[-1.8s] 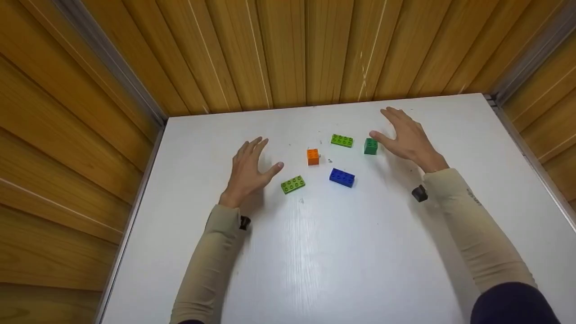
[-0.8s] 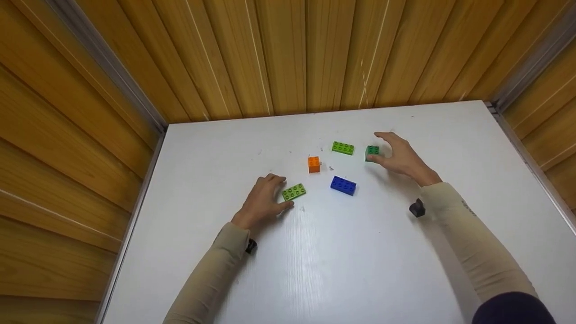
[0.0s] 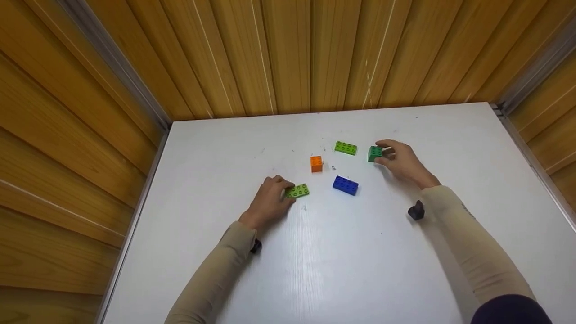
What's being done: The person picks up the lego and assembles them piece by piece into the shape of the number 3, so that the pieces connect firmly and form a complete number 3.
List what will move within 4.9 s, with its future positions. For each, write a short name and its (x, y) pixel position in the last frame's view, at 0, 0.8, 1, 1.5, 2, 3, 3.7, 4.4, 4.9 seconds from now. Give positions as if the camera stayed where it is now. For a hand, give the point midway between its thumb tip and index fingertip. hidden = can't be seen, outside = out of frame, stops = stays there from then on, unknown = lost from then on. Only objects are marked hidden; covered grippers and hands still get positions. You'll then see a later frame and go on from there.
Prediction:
lime green flat 2x4 lego plate: (297, 191) (302, 194) (303, 195) (302, 195) (302, 195) (309, 197) (310, 197) (307, 197) (305, 197)
dark green 2x2 lego brick: (375, 154) (375, 152) (372, 151) (363, 153) (351, 158) (333, 175) (323, 183) (317, 190) (314, 192)
left hand: (299, 195) (305, 198) (305, 198) (302, 199) (303, 199) (310, 201) stops
right hand: (380, 154) (382, 152) (379, 152) (369, 155) (359, 159) (339, 178) (328, 186) (322, 193) (319, 195)

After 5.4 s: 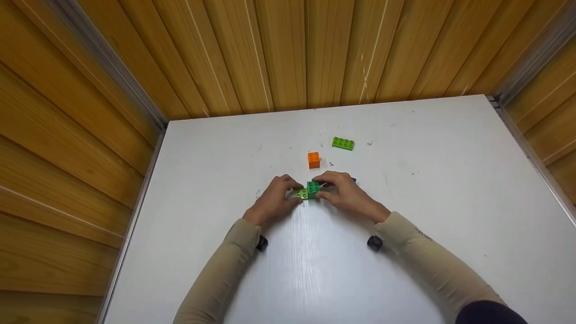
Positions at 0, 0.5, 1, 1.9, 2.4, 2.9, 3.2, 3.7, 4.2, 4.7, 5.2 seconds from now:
right hand: (319, 192) (318, 191) (318, 191) (319, 191) (319, 190) (326, 187) (331, 184) (339, 182) (346, 183) (351, 186) (351, 186)

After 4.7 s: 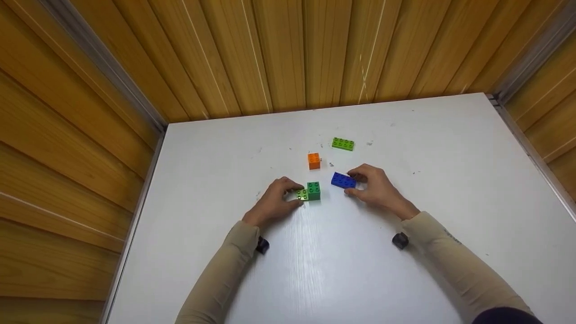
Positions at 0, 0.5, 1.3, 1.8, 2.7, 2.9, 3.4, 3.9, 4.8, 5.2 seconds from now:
blue 2x4 lego brick: (344, 181) (344, 181) (344, 182) (338, 180) (330, 177) (327, 177) (321, 180) (315, 182) (307, 185) (307, 186)
right hand: (351, 186) (351, 186) (352, 187) (347, 184) (338, 181) (335, 183) (329, 185) (324, 187) (316, 191) (316, 190)

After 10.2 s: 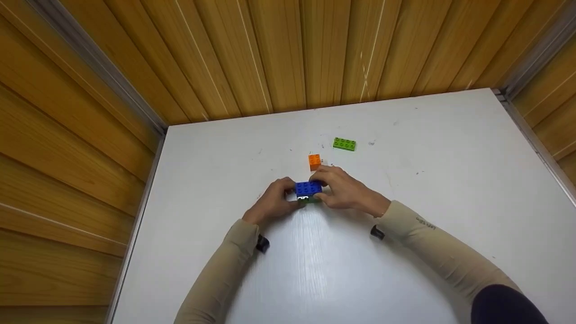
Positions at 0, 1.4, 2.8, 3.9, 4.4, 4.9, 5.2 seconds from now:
right hand: (316, 194) (316, 195) (316, 169) stops

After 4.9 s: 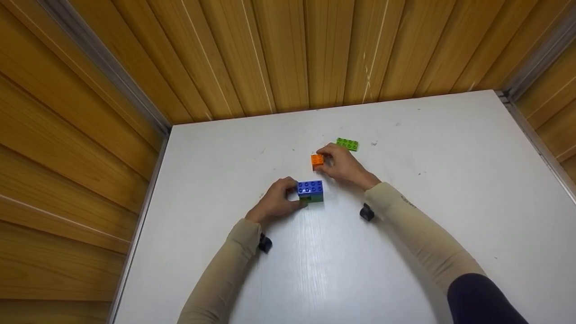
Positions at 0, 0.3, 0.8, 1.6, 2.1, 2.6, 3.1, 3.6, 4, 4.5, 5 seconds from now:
orange 2x2 lego brick: (318, 161) (317, 161) (316, 161) (318, 159) (316, 161) (316, 163) (316, 165) (317, 169) (316, 172) (316, 174) (316, 177)
right hand: (321, 164) (321, 164) (321, 164) (322, 161) (318, 165) (318, 166) (319, 169) (320, 173) (319, 176) (319, 179) (318, 181)

